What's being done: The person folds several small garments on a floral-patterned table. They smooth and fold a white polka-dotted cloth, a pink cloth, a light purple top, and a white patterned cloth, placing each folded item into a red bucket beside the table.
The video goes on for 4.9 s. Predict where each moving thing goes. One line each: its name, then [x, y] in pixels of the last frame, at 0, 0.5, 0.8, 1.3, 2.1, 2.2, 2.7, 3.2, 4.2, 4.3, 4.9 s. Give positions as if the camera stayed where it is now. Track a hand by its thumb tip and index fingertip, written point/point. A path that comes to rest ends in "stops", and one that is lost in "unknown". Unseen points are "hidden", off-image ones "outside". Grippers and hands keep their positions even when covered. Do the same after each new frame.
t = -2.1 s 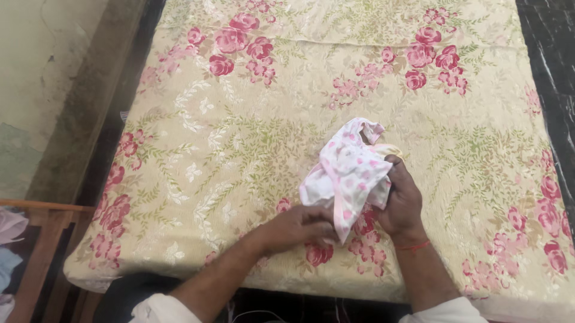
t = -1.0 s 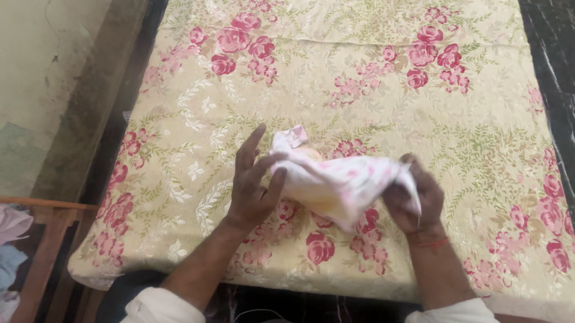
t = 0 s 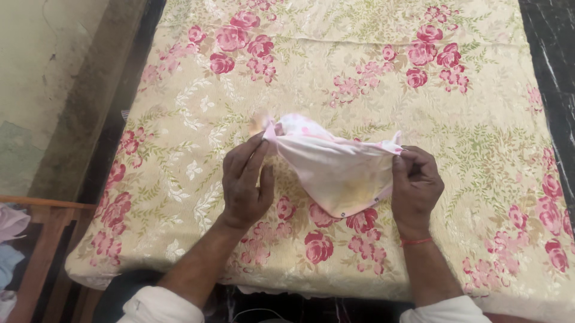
white baby top with pink polka dots: [334, 167] [329, 179] [311, 184] [311, 194] [322, 181] [322, 180] [340, 170] [327, 198] [303, 196] [302, 193] [302, 197]
left hand: [268, 164]/[264, 143] [308, 206]/[292, 218] [287, 176]/[281, 153] [277, 174]/[279, 167] [306, 198]/[310, 184] [304, 198]/[306, 188] [274, 174]/[283, 165] [276, 180]/[266, 170] [291, 181]/[283, 174] [292, 181]/[284, 175] [292, 174]/[287, 177]
right hand: [396, 158]/[401, 151] [383, 160]/[390, 159] [316, 225]/[313, 220] [351, 200]/[353, 197] [354, 181]/[355, 175] [349, 186]/[348, 180] [413, 167]/[408, 166] [366, 176]/[371, 168] [326, 197]/[327, 192] [308, 224]/[313, 217] [316, 188]/[319, 185]

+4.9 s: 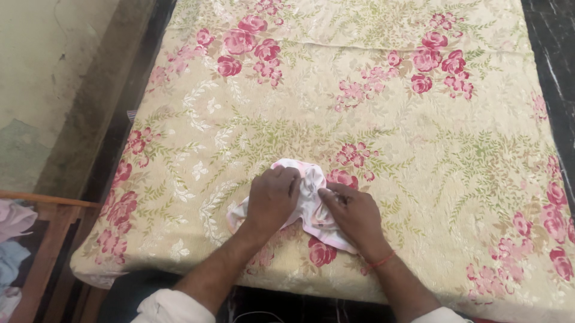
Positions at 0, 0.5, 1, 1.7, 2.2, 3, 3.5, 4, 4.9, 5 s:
white baby top with pink polka dots: [309, 201] [325, 205] [333, 196] [321, 187] [329, 192] [323, 184] [323, 182] [325, 178] [322, 185] [320, 188]
left hand: [300, 177]/[295, 180] [323, 199]/[319, 197] [316, 189]/[311, 185] [306, 178]/[303, 167] [316, 186]/[317, 177] [317, 190]/[319, 192] [316, 187]/[318, 192] [316, 186]/[320, 193] [307, 177]/[311, 179] [303, 174]/[304, 167]
right hand: [323, 192]/[326, 189] [334, 195]/[331, 191] [373, 176]/[379, 180] [329, 197]/[337, 187] [358, 176]/[357, 178] [325, 192]/[327, 188] [324, 194]/[324, 189] [324, 195]/[322, 187] [335, 195]/[338, 179] [337, 201]/[340, 185]

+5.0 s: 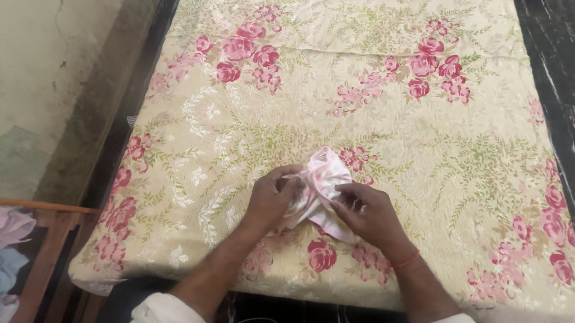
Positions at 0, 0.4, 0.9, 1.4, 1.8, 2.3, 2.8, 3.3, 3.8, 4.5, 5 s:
left hand: [299, 179]/[300, 172] [311, 211]/[294, 202] [285, 172]/[285, 179] [305, 185]/[310, 191] [312, 192]/[312, 191] [313, 193]/[311, 198] [312, 195]/[311, 197] [313, 195]/[312, 197] [313, 197]/[312, 197] [313, 200]/[312, 201] [312, 198]/[309, 202]
right hand: [333, 205]/[336, 189] [334, 198]/[335, 195] [333, 199]/[336, 194] [330, 194]/[338, 196] [319, 203]/[322, 197] [326, 200]/[331, 195] [335, 195]/[340, 191] [322, 202]/[327, 198] [321, 203]/[324, 197] stops

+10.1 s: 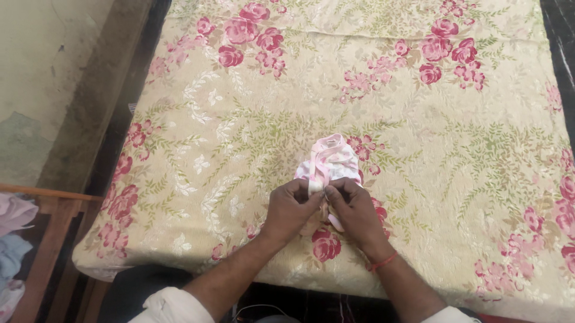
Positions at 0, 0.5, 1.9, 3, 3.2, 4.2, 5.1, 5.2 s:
white baby top with pink polka dots: [325, 170] [321, 179] [325, 173] [325, 172] [325, 172] [325, 169] [333, 194] [338, 194]
left hand: [321, 194]/[320, 194] [297, 166]/[292, 153] [321, 191]/[322, 187] [316, 183]/[308, 188] [316, 183]/[308, 189] [319, 186]/[309, 195] [343, 242]/[334, 240] [329, 203]/[323, 198]
right hand: [328, 190]/[325, 193] [348, 181]/[347, 178] [333, 194]/[337, 189] [323, 203]/[324, 195] [324, 202]/[325, 193] [321, 201]/[322, 192] [360, 177]/[359, 161] [351, 184]/[358, 163]

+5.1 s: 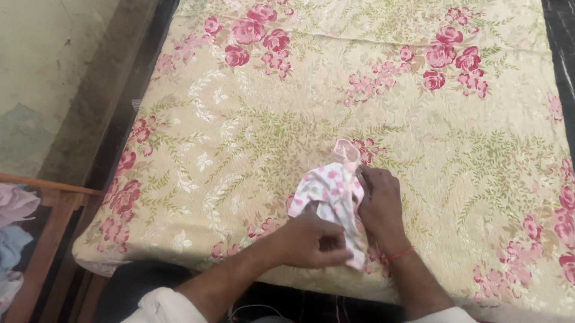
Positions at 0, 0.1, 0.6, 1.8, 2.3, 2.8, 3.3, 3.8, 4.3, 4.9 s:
white baby top with pink polka dots: [334, 197] [339, 198] [338, 193] [340, 180] [332, 192] [326, 190] [355, 112] [327, 168] [319, 169] [312, 170]
left hand: [343, 247]/[334, 244] [330, 206]/[324, 201] [315, 195]/[310, 168] [299, 167]/[293, 171] [293, 191]/[296, 171] [281, 152]/[281, 152] [273, 129]/[266, 102] [280, 142]/[263, 128] [232, 125]/[224, 111] [276, 171]/[271, 169]
right hand: [361, 182]/[361, 166] [352, 189]/[360, 168] [358, 177]/[376, 157] [400, 155]/[391, 151] [383, 176]/[370, 175] [378, 195]/[360, 190] [417, 157]/[405, 151] [310, 245]/[298, 237] [370, 166]/[373, 157] [378, 175]/[383, 168]

